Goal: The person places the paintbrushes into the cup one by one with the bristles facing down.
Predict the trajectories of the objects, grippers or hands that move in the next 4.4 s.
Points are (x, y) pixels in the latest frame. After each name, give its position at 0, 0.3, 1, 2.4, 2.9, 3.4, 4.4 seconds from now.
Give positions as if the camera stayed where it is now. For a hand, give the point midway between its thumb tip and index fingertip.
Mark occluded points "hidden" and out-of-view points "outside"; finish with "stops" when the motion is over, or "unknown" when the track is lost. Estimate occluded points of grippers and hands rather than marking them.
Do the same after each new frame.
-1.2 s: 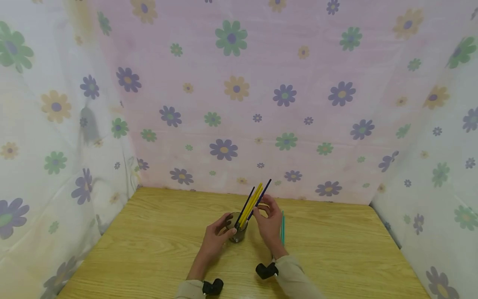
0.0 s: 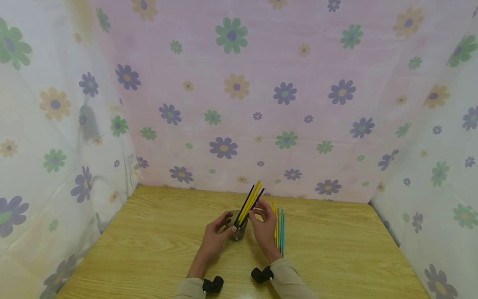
teal paintbrush: (283, 238) (283, 238) (283, 238) (288, 239) (289, 240) (290, 239) (291, 229)
right hand: (247, 205) (251, 208) (285, 224) (283, 231) (283, 233) (285, 234) (288, 223)

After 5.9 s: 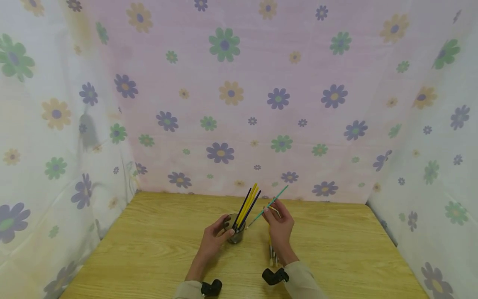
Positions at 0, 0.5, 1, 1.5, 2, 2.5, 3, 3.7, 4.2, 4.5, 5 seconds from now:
teal paintbrush: (268, 206) (259, 202) (254, 207) (251, 210) (249, 214) stops
right hand: (264, 204) (257, 199) (251, 203) (248, 206) (247, 210) (258, 213) (280, 225) (283, 234) stops

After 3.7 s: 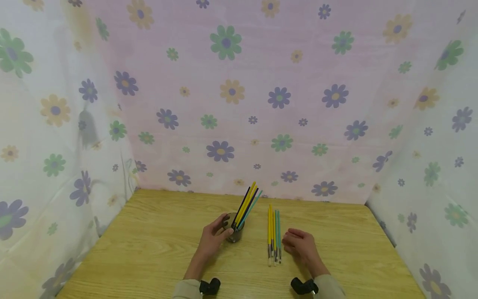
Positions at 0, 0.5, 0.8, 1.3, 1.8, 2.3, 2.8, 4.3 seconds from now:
teal paintbrush: (279, 235) (279, 235) (282, 236) (284, 235) (286, 234) (287, 232) (281, 222) (259, 201)
right hand: (282, 233) (278, 236) (281, 235) (279, 235) (281, 232) (282, 229) (275, 222) (252, 201)

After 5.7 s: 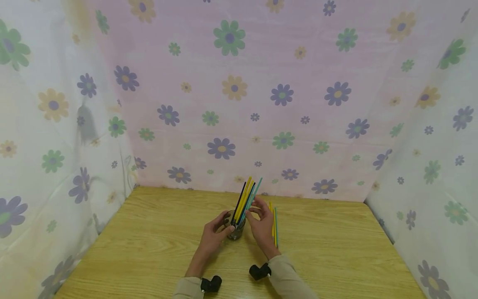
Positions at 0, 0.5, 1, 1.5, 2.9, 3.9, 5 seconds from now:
right hand: (244, 203) (245, 205) (259, 211) (280, 224) (275, 228) (277, 229) (280, 225)

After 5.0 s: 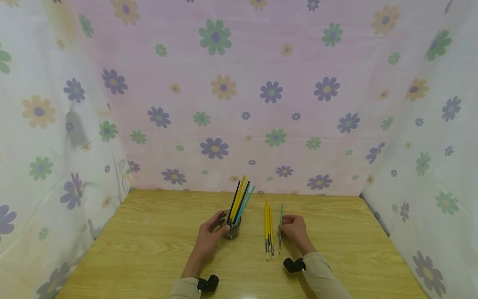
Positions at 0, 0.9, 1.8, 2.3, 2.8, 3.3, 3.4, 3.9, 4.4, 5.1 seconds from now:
teal paintbrush: (281, 228) (278, 221) (266, 207) (258, 199) (248, 199) (244, 201) (244, 202) (241, 208) stops
right hand: (276, 223) (272, 221) (261, 206) (252, 199) (243, 198) (239, 200) (239, 201) (238, 205) (240, 207) (269, 212)

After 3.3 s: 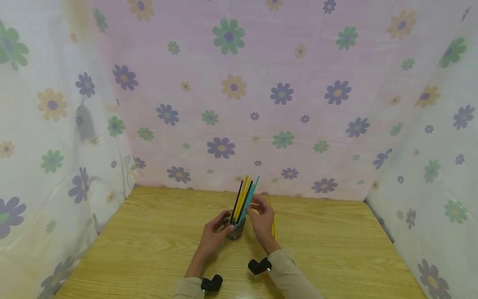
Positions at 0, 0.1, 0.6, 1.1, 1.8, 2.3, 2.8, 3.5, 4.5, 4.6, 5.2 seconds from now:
right hand: (244, 201) (243, 202) (243, 205) (245, 207) (273, 214) (273, 227) (273, 228) (275, 231) (278, 226) stops

